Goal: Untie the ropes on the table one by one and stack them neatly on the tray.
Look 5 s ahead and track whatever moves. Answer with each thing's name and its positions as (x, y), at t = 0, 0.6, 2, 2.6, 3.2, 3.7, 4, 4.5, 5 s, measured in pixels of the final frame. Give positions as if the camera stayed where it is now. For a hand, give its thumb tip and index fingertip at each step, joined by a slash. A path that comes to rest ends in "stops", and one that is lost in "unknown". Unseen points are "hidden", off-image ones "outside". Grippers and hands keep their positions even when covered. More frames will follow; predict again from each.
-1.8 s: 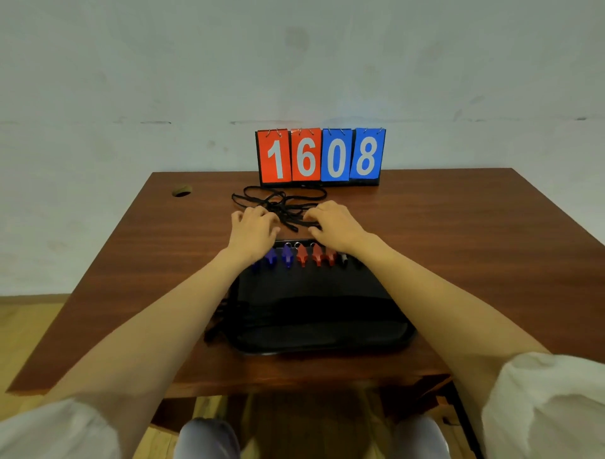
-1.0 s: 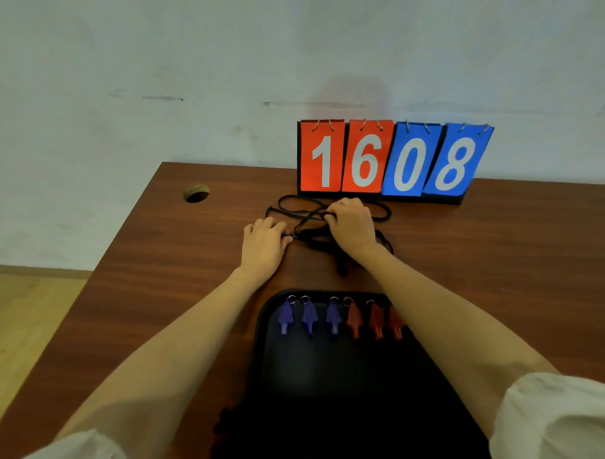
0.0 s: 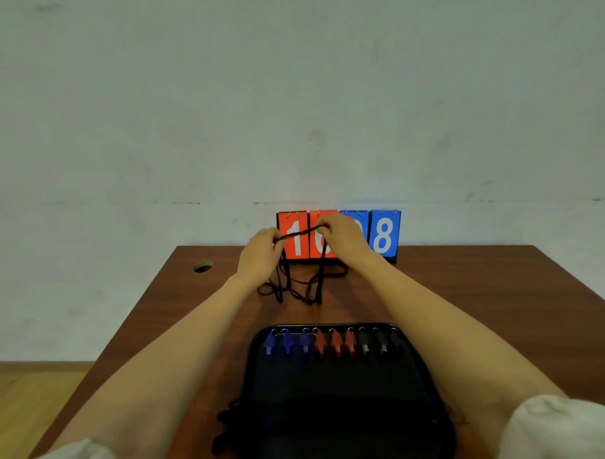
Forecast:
black lanyard rope: (302, 232) (293, 266) (332, 255) (334, 190) (340, 270) (337, 381) (343, 410) (344, 417) (341, 415)
left hand: (283, 238)/(281, 242) (292, 230)/(294, 237) (278, 253)/(267, 251) (334, 191)/(336, 198) (270, 279)/(271, 279) (263, 376)/(255, 383) (264, 397)/(261, 404) (264, 409)/(260, 403) (292, 421)/(292, 409)
right hand: (321, 224)/(316, 226) (318, 241)/(312, 235) (344, 207)/(344, 210) (386, 145)/(381, 148) (441, 246)/(441, 249) (451, 370)/(452, 378) (455, 402)/(458, 411) (450, 410)/(453, 403) (433, 413)/(426, 407)

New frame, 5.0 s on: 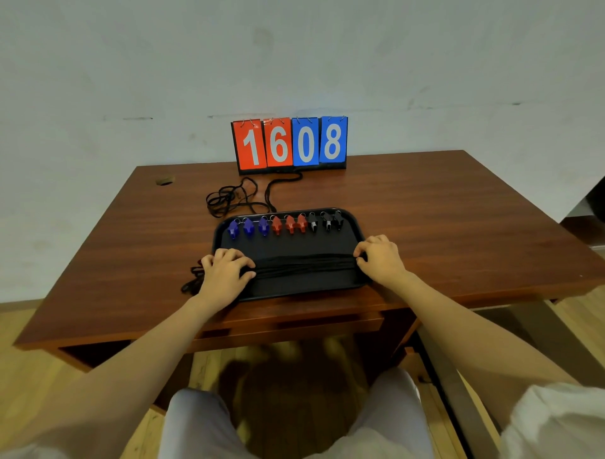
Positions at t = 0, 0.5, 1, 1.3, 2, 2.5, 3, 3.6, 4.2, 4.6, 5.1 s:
black lanyard rope: hidden hidden hidden (230, 197) (239, 178) (245, 125) (274, 103) (274, 118) (282, 228) (289, 260) (291, 264)
left hand: (253, 269)/(253, 264) (264, 222)/(263, 219) (222, 189)/(222, 187) (229, 196)/(227, 194) (235, 171)/(228, 164) (231, 130)/(225, 124) (286, 74)/(288, 83) (214, 126)/(222, 134) (221, 234)/(219, 241) (224, 258)/(221, 264) (229, 262)/(226, 261)
right hand: (360, 254)/(356, 253) (298, 213)/(295, 210) (250, 179)/(245, 174) (236, 191)/(237, 190) (238, 151)/(240, 156) (282, 50)/(274, 47) (307, 5)/(300, 8) (374, 84)/(370, 85) (379, 206)/(375, 209) (380, 243)/(382, 244) (375, 242)/(378, 246)

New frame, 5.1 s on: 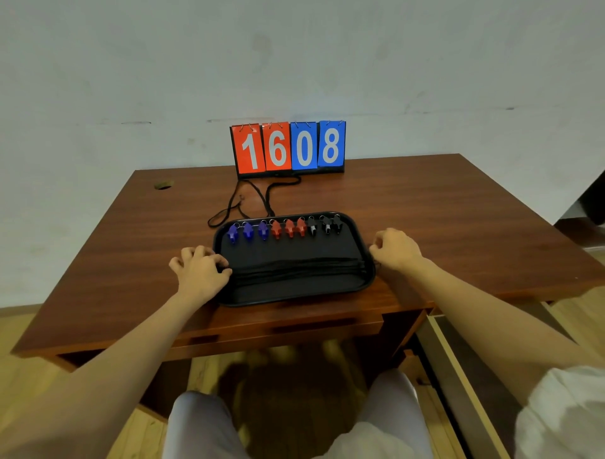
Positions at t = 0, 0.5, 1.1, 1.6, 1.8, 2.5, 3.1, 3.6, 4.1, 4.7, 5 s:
black lanyard rope: (231, 203) (231, 203) (231, 203) (231, 203) (235, 190) (244, 178) (223, 89) (280, 141) (283, 215) (295, 266) (295, 268)
left hand: (230, 266)/(226, 265) (259, 277)/(256, 265) (259, 215)/(256, 206) (239, 200)/(229, 199) (243, 201)/(229, 201) (229, 166)/(233, 171) (212, 91)/(219, 91) (231, 150)/(235, 142) (224, 227)/(228, 228) (230, 264)/(233, 267) (234, 272)/(233, 271)
right hand: (375, 246)/(378, 250) (355, 272)/(349, 255) (298, 216)/(294, 205) (256, 194)/(244, 189) (249, 200)/(239, 196) (247, 152)/(246, 155) (300, 50)/(301, 56) (370, 115)/(370, 121) (376, 195)/(370, 200) (375, 255)/(374, 260) (374, 261)/(373, 264)

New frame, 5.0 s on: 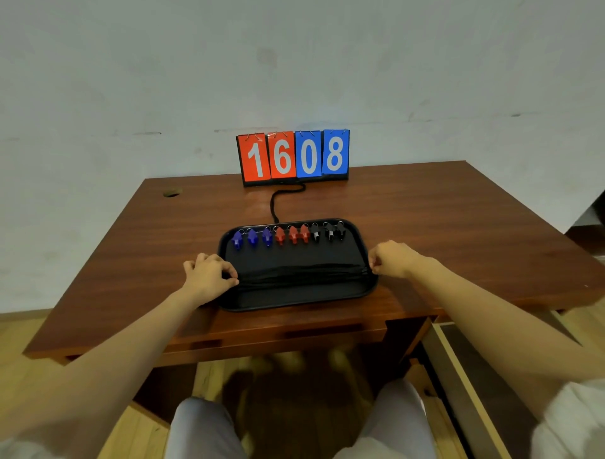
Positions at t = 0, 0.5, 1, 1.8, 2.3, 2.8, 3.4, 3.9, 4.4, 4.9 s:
black lanyard rope: (276, 194) (276, 194) (276, 194) (273, 190) (275, 212) (279, 177) (282, 209) (288, 258) (292, 279) (294, 280)
left hand: (238, 277)/(237, 277) (260, 286)/(258, 273) (282, 245)/(278, 229) (278, 208)/(266, 204) (235, 214)/(236, 212) (229, 178)/(229, 181) (217, 214)/(222, 215) (216, 267)/(223, 265) (219, 286)/(223, 286) (227, 290)/(227, 286)
right hand: (376, 267)/(375, 270) (360, 274)/(358, 264) (318, 240)/(312, 222) (296, 199)/(280, 185) (315, 201)/(310, 197) (328, 167)/(329, 166) (349, 194)/(342, 194) (359, 245)/(350, 243) (364, 272)/(363, 273) (363, 277)/(363, 273)

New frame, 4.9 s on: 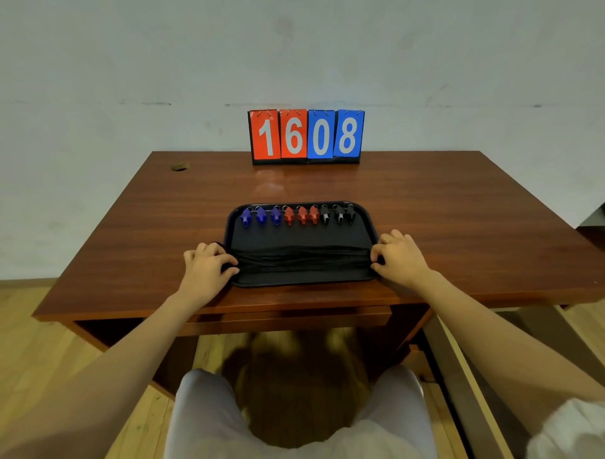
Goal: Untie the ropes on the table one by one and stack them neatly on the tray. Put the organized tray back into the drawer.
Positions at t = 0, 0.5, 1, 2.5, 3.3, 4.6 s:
black plastic tray: (302, 243) (302, 243) (297, 227) (364, 255) (569, 379) (566, 432)
left hand: (235, 266)/(235, 262) (284, 282)/(286, 279) (250, 239)/(250, 235) (310, 237)/(311, 221) (490, 317)/(480, 287) (496, 358)/(491, 330)
right hand: (372, 260)/(372, 257) (367, 243)/(364, 237) (361, 232)/(364, 235) (417, 242)/(412, 234) outside outside

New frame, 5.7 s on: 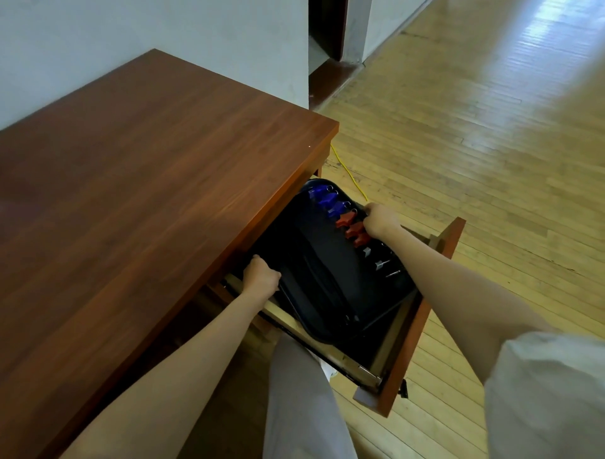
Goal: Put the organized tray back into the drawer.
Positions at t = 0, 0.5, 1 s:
black plastic tray: (329, 263) (320, 272) (317, 273)
left hand: (276, 276)/(262, 259) (284, 290)/(281, 288) (301, 292)/(294, 282)
right hand: (374, 220)/(364, 215) (359, 225)/(352, 211) (353, 229)/(348, 219)

